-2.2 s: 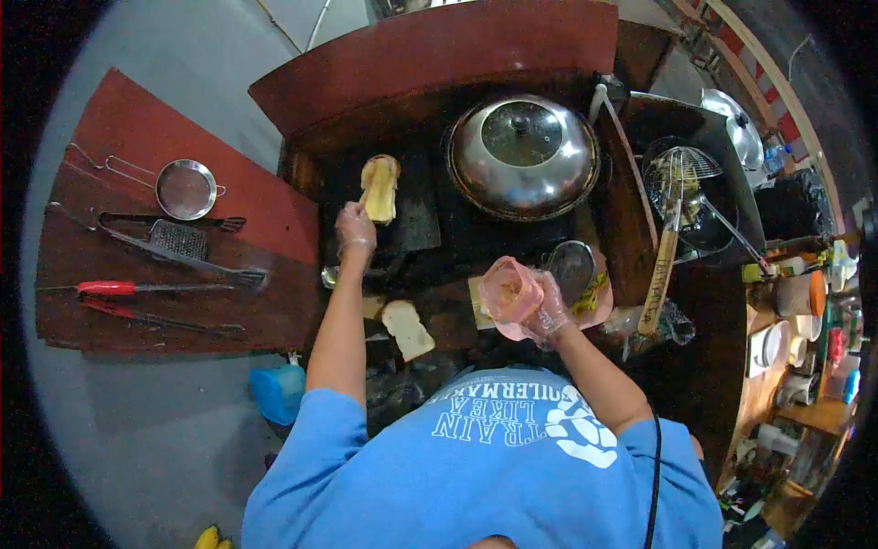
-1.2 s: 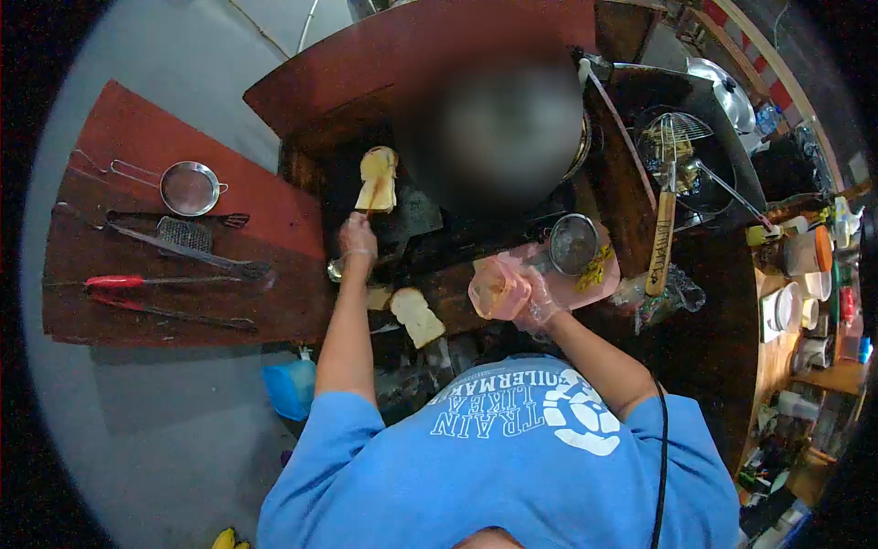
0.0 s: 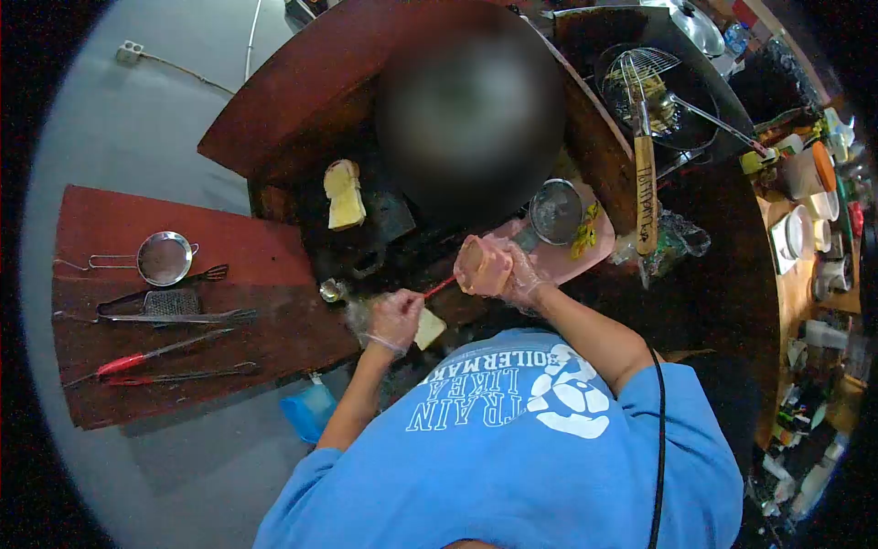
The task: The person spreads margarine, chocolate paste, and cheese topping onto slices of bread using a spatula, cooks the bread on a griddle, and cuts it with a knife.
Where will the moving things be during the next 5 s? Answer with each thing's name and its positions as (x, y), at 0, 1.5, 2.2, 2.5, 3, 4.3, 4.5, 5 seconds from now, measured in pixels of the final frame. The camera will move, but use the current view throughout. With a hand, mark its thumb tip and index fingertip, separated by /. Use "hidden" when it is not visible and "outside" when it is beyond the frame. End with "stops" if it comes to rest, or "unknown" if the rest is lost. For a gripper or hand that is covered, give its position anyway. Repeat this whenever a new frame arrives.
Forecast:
red spatula: (442, 285) (473, 272) (504, 245) (493, 265) stops
translucent margarine tub: (481, 266) (474, 260) (507, 245) stops
thick white bread slice: (428, 328) (428, 328) (428, 328) (428, 328) (428, 328) (396, 319) (393, 318) (429, 311)
white-handled knife: hidden hidden hidden hidden hidden (394, 354) (389, 355) (409, 338)
dark-handled knife: hidden (502, 273) (536, 261) (529, 268) (537, 251) (552, 255) stops
left hand: (421, 299)/(419, 297) (468, 284)/(456, 286) (502, 263)/(492, 246) (504, 321)/(502, 314) (528, 284)/(522, 263) (414, 378)/(409, 382) (405, 373)/(403, 382) (417, 366)/(411, 364)
right hand: (500, 239)/(475, 244) (512, 284)/(511, 268) (544, 277)/(532, 260) (543, 279)/(545, 268) (534, 280)/(550, 274) (414, 341)/(410, 305) (412, 337)/(406, 298) (443, 313)/(438, 294)

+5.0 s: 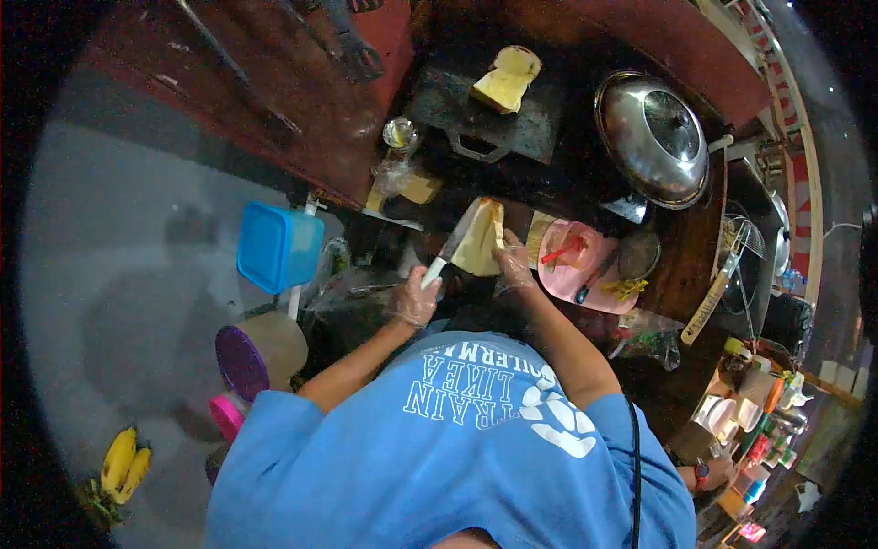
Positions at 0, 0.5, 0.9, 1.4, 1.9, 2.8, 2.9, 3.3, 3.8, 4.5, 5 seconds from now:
white-handled knife: (450, 247) (466, 258) (474, 251) (479, 245) (476, 252) (473, 257) (480, 248) (478, 253) (477, 247) (466, 260) (472, 260)
left hand: (437, 279)/(427, 272) (452, 288)/(456, 262) (458, 286)/(469, 250) (467, 278)/(476, 243) (465, 286)/(473, 251) (460, 291)/(469, 257) (465, 285)/(474, 251) (465, 285)/(473, 255) (466, 281)/(470, 248) (456, 292)/(458, 266) (461, 289)/(469, 259)
right hand: (489, 249)/(493, 229) (493, 227)/(507, 228) (497, 231)/(506, 233) (501, 231)/(506, 234) (501, 232)/(505, 232) (504, 228)/(506, 233) (502, 227)/(505, 234) (505, 231)/(508, 233) (506, 223)/(503, 228) (493, 256)/(508, 220) (487, 265)/(500, 231)

